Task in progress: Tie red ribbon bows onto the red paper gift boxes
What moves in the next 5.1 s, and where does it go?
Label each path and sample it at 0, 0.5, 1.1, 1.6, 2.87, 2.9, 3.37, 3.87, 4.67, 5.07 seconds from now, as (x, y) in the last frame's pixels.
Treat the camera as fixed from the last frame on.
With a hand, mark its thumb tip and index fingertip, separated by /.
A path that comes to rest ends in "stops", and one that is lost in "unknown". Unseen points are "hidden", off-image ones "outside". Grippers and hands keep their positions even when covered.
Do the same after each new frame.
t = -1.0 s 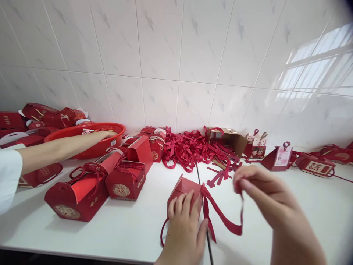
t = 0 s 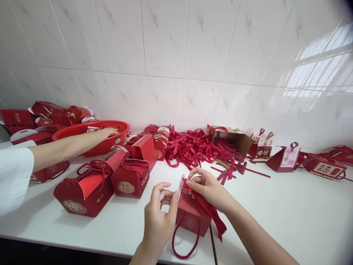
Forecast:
red satin ribbon: (206, 206) (209, 206) (193, 186) (200, 194) (195, 196) (195, 196) (191, 199) (191, 199) (194, 194) (194, 193)
left hand: (176, 193)/(170, 187) (177, 192)/(173, 189) (157, 196)/(156, 203) (186, 182)/(184, 189) (166, 201)/(163, 197) (165, 201)/(163, 197) (169, 198)/(166, 193) (175, 196)/(172, 191) (174, 223)/(175, 211) (165, 199)/(162, 186)
right hand: (185, 180)/(190, 180) (183, 183)/(190, 183) (218, 182)/(218, 186) (214, 195)/(212, 197) (214, 196)/(214, 201) (214, 196)/(214, 201) (209, 205)/(204, 197) (211, 206)/(206, 205) (212, 216)/(209, 232) (225, 207)/(222, 198)

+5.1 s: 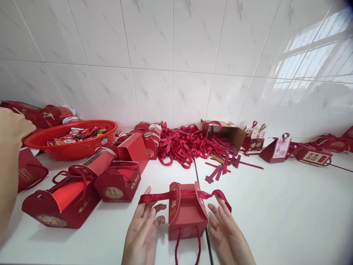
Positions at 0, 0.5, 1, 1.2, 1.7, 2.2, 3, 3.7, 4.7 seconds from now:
red satin ribbon: (186, 194) (185, 193) (185, 193) (185, 200) (184, 203) (185, 205) (185, 161) (186, 165) (187, 196)
left hand: (153, 205)/(152, 190) (134, 201)/(134, 195) (123, 173)/(125, 168) (131, 167)/(133, 164) (151, 149)/(148, 144) (177, 137)/(178, 135) (189, 160)/(188, 177) (188, 165)/(200, 172) (111, 216)/(110, 228)
right hand: (219, 206)/(216, 196) (229, 199)/(230, 198) (234, 175)/(232, 175) (221, 173)/(219, 172) (228, 149)/(226, 145) (220, 130)/(218, 130) (200, 156)/(186, 155) (205, 164)/(186, 160) (245, 204)/(240, 209)

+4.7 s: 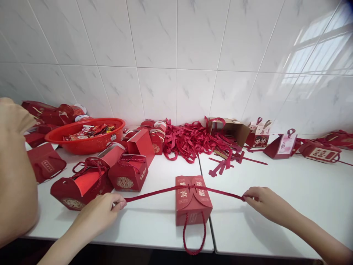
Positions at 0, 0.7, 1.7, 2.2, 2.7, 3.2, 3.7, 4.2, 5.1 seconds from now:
red gift box with rope handle and gold-lettered flaps: (192, 200) (194, 201) (193, 202) (193, 201) (195, 203) (196, 211) (198, 215) (195, 210) (197, 210)
red satin ribbon: (191, 187) (196, 188) (195, 189) (193, 187) (195, 191) (196, 201) (199, 196) (195, 189) (199, 190)
left hand: (124, 202)/(122, 212) (198, 193)/(201, 182) (194, 191)/(193, 178) (184, 181)/(174, 190) (177, 185)/(163, 197) (186, 210)/(188, 220) (189, 195)/(196, 206) (185, 189)/(195, 192) (192, 188)/(199, 194)
right hand: (247, 195)/(242, 200) (202, 185)/(204, 182) (208, 191)/(212, 198) (207, 190)/(214, 197) (210, 189)/(219, 196) (218, 189)/(223, 204) (205, 194)/(204, 202) (197, 192)/(200, 198) (202, 198)/(202, 196)

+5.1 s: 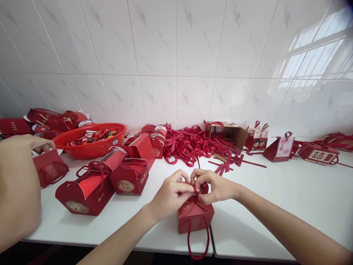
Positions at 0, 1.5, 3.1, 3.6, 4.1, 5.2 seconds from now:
red gift box with rope handle and gold-lettered flaps: (195, 210) (195, 208) (336, 163) (336, 163) hidden hidden
red satin ribbon: (196, 191) (194, 196) (335, 154) hidden hidden hidden
red gift box with rope handle and gold emblem: (130, 177) (130, 177) (136, 175) (149, 182) (186, 197) (184, 193)
left hand: (191, 190)/(197, 196) (182, 192)/(172, 198) (146, 167)/(139, 156) (158, 180)/(152, 159) (183, 193)/(179, 173) (184, 201)/(188, 187)
right hand: (201, 200)/(201, 198) (215, 197)/(216, 200) unknown

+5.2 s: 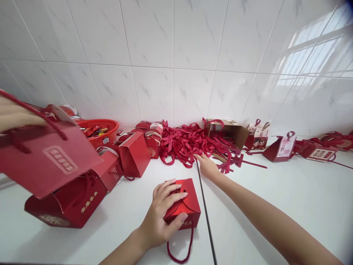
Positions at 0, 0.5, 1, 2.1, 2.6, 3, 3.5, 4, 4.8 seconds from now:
red gift box with rope handle and gold emblem: (182, 204) (182, 204) (185, 210) (191, 223) (189, 225) (188, 221) (190, 224) (191, 226) (192, 222)
red satin ribbon: hidden (197, 144) (258, 180) (227, 239) (219, 212) (210, 223) (202, 233) (203, 235) (186, 206)
left hand: (182, 212)/(186, 196) (183, 213)/(187, 197) (186, 219)/(190, 202) (193, 202)/(198, 203) (183, 196)/(186, 191) (174, 207)/(171, 206) (173, 207)/(168, 197) (172, 199)/(169, 208) (159, 191)/(160, 196)
right hand: (196, 165)/(195, 158) (212, 136)/(207, 130) (304, 120)/(278, 119) (197, 199)/(192, 187) (204, 197)/(201, 198) unknown

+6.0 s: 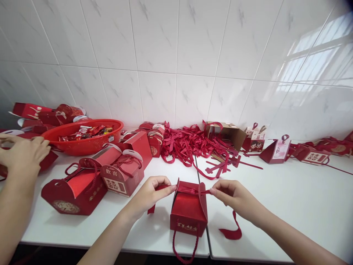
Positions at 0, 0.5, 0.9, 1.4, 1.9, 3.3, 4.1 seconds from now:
red satin ribbon: (193, 191) (196, 192) (196, 198) (195, 197) (194, 196) (191, 192) (192, 189)
left hand: (177, 185)/(170, 194) (178, 188)/(172, 196) (175, 194)/(165, 203) (167, 198)/(162, 205) (163, 200)/(157, 203) (155, 189)/(155, 182) (137, 171)/(132, 177)
right hand: (209, 189)/(213, 197) (210, 189)/(221, 202) (210, 192)/(218, 206) (215, 199)/(216, 204) (230, 202)/(234, 209) (228, 186)/(228, 179) (241, 178)/(241, 176)

